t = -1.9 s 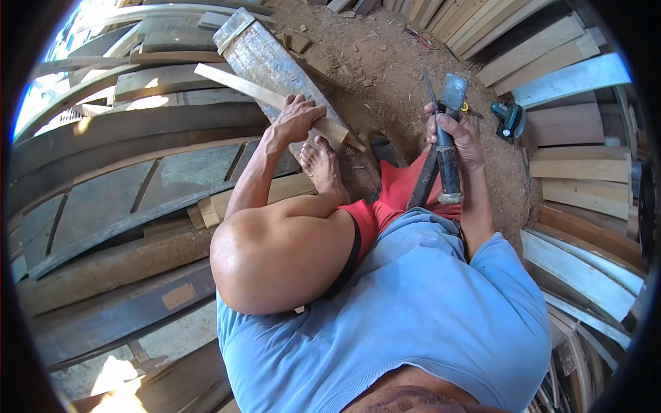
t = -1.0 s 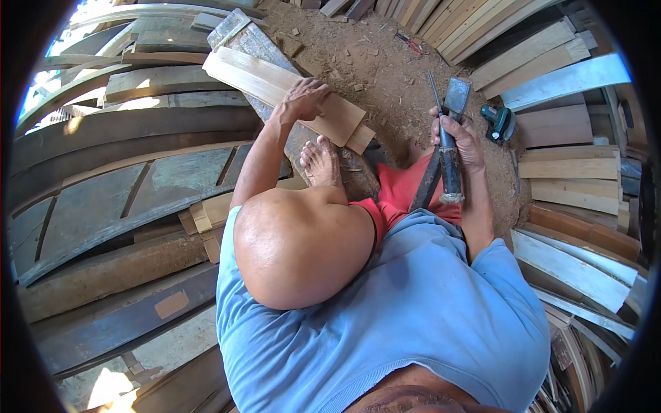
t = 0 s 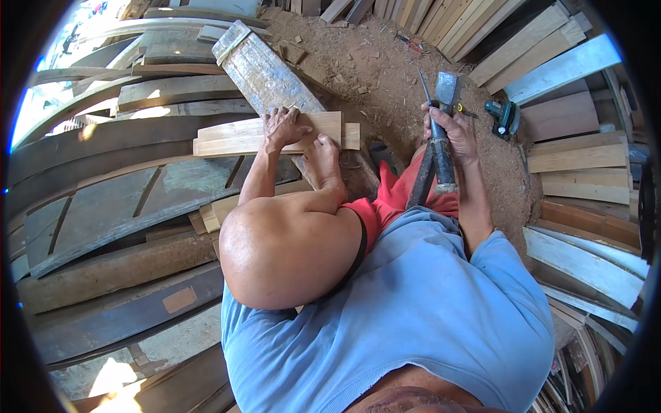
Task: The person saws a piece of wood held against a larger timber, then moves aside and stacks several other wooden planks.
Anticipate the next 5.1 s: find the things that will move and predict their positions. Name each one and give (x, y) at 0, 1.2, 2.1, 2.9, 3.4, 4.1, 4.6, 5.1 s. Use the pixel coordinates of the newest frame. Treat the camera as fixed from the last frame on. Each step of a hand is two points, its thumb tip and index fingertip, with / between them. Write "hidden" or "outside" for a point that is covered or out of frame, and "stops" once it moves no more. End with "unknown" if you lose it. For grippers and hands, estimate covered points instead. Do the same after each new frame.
chisel with worn dark handle: (439, 140) (350, 83) (350, 89) (347, 90) (351, 107) (341, 80) (344, 85) (345, 88)
black-handled hatchet: (439, 122) (413, 74) (402, 41) (383, 50) (394, 62) (404, 7) (395, 30) (392, 43)
left hand: (311, 130)/(298, 113) (367, 67)/(362, 67) (363, 73)/(359, 70) (358, 71)/(353, 69) (363, 87)/(356, 86) (356, 60)/(348, 63) (356, 70)/(350, 67) (358, 68)/(352, 70)
right hand: (434, 110)/(425, 108) (395, 61)/(395, 69) (378, 39)/(388, 43) (376, 53)/(386, 50) (379, 65)/(384, 65) outside (377, 36)/(383, 36) (375, 43)/(384, 44)

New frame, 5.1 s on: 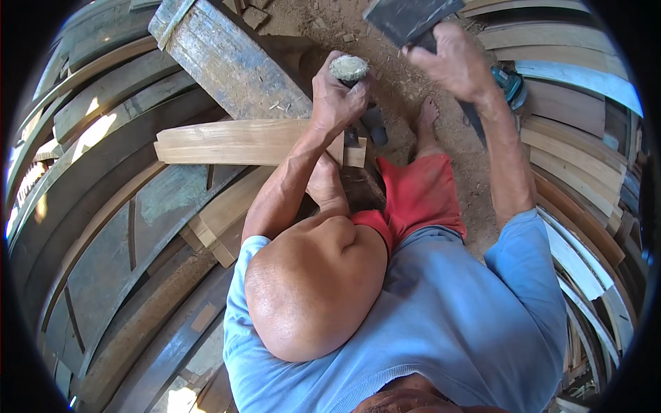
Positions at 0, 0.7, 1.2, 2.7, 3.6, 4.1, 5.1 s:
chisel with worn dark handle: (350, 99) (355, 114) (356, 100) (356, 107) (357, 127) (360, 131) (356, 135)
black-handled hatchet: (434, 52) (410, 66) (430, 51) (409, 64) (409, 57) (407, 79) (405, 89)
left hand: (371, 70)/(361, 70) (377, 83)/(366, 75) (379, 77)/(371, 67) (376, 81)/(367, 75) (377, 102)/(366, 96) (386, 98)/(372, 94) (376, 104)/(370, 92)
right hand: (408, 48)/(418, 44) (398, 76)/(406, 61) (410, 55)/(414, 45) (400, 63)/(410, 60) (395, 69)/(410, 62) (398, 85)/(418, 82) (398, 97)/(405, 85)

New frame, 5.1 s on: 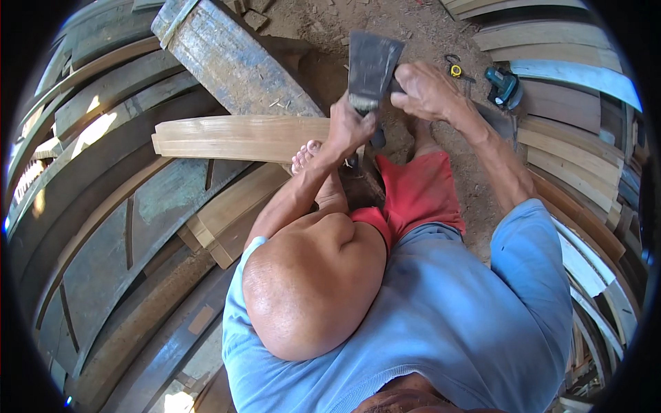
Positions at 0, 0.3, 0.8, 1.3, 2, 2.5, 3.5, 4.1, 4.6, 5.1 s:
light wooden board with tenon: (257, 138) (257, 138) (257, 138) (257, 138) (257, 138) (257, 138) (257, 138) (257, 138) (239, 139) (253, 138)
chisel with worn dark handle: (357, 129) (360, 97) (354, 93) (356, 117) (360, 96) (363, 105) (368, 131) (402, 155) (418, 152) (439, 163)
black-handled hatchet: (405, 85) (436, 65) (451, 36) (407, 67) (416, 43) (431, 49) (429, 63) (409, 138) (422, 138) (454, 156)
left hand: (377, 99)/(370, 87) (383, 71)/(371, 70) (378, 66)/(366, 62) (377, 81)/(369, 74) (378, 71)/(369, 64) (378, 75)/(368, 73) (383, 121)/(377, 108) (421, 175)/(428, 162) (291, 138)/(271, 102) (316, 125)/(299, 90)
right hand: (398, 92)/(405, 80) (415, 69)/(421, 61) (419, 40)/(432, 40) (399, 70)/(411, 59) (402, 54)/(416, 48) (407, 49)/(413, 42) (411, 71)/(418, 65) (399, 144)/(391, 132) (418, 126)/(405, 117) (451, 139)/(443, 136)

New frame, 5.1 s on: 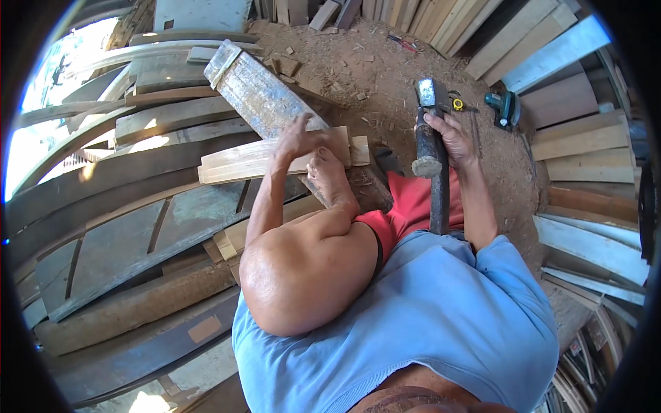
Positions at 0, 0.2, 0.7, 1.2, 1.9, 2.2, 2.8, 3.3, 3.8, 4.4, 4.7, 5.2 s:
chisel with worn dark handle: (426, 142) (427, 144) (379, 127) (348, 113) (341, 129) (345, 140) (334, 136) (336, 127) (339, 147) (399, 153) (411, 146) (418, 147)
black-handled hatchet: (436, 132) (439, 134) (395, 136) (460, 110) (502, 123) (398, 132) (484, 103) (427, 123) (402, 142) (412, 124) (420, 124) (428, 125)
left hand: (327, 145)/(313, 119) (351, 142)/(342, 124) (379, 141)/(399, 114) (372, 103)/(359, 92) (369, 119)/(363, 114) (371, 133)/(370, 123) (363, 127)/(360, 120) (356, 112)/(351, 106) (370, 136)/(372, 121) (414, 171)/(442, 155) (355, 151)/(358, 118) (360, 169)/(357, 157)
right hand: (426, 114)/(422, 119) (429, 116)/(426, 120) (381, 98)/(377, 105) (440, 97)/(432, 85) (475, 119)/(469, 75) (387, 147)/(386, 136) (422, 103)/(425, 97) (397, 131)/(393, 114) (386, 151)/(382, 137) (400, 135)/(390, 123) (399, 121)/(401, 120) (413, 124)/(414, 122)

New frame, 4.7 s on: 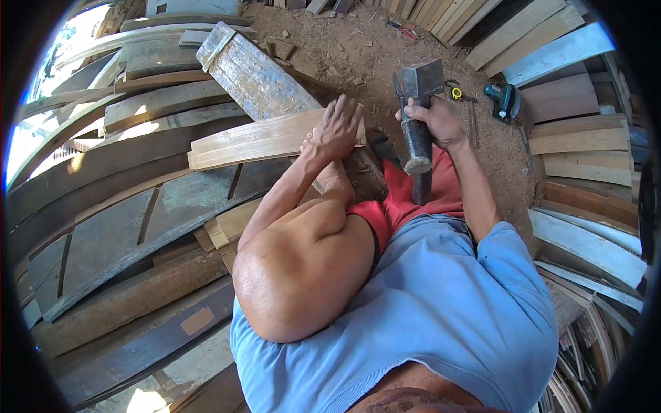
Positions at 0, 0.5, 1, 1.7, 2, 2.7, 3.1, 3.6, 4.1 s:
light wooden board with tenon: (273, 138) (273, 138) (273, 138) (269, 128) (272, 127) (272, 128) (273, 126) (271, 127) (273, 113)
chisel with worn dark handle: (413, 134) (421, 135) (429, 138) stops
black-handled hatchet: (423, 112) (432, 113) (442, 115) stops
left hand: (353, 136)/(357, 102) (357, 155)/(354, 143) (353, 126)/(348, 113) (284, 137)/(288, 118) (277, 131)/(288, 123) (349, 133)/(354, 120) (351, 127)/(351, 124) (348, 97)/(345, 92) (352, 115)/(348, 88)
right hand: (402, 107)/(403, 106) (417, 112)/(417, 109) (428, 111)/(428, 110) stops

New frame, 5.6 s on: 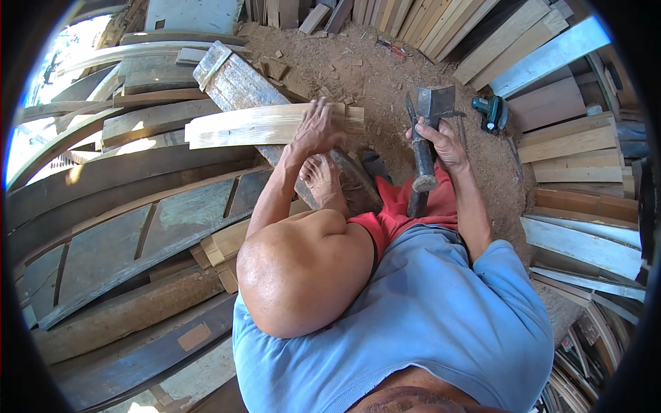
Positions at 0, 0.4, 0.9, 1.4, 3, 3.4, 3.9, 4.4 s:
light wooden board with tenon: (275, 125) (272, 125) (267, 113) (267, 108) (275, 114) stops
chisel with worn dark handle: (420, 149) (424, 149) (423, 147) (424, 146) (402, 152) (370, 144) (338, 120) (337, 124)
black-handled hatchet: (433, 128) (435, 131) (434, 129) (436, 129) (409, 125) (394, 123) (425, 110) (430, 107)
left hand: (340, 139)/(337, 111) (338, 144)/(337, 98) (326, 128)/(338, 111) (332, 125)/(339, 112) (349, 143)/(351, 102) (387, 145)/(390, 128) (364, 106)/(352, 107) (361, 114)/(351, 113)
right hand: (418, 125)/(417, 123) (421, 126)/(421, 125) (421, 125)/(421, 123) (422, 124)/(422, 123) (396, 123)/(395, 123) (379, 116)/(376, 119) (405, 110)/(404, 118) (405, 117)/(404, 116)

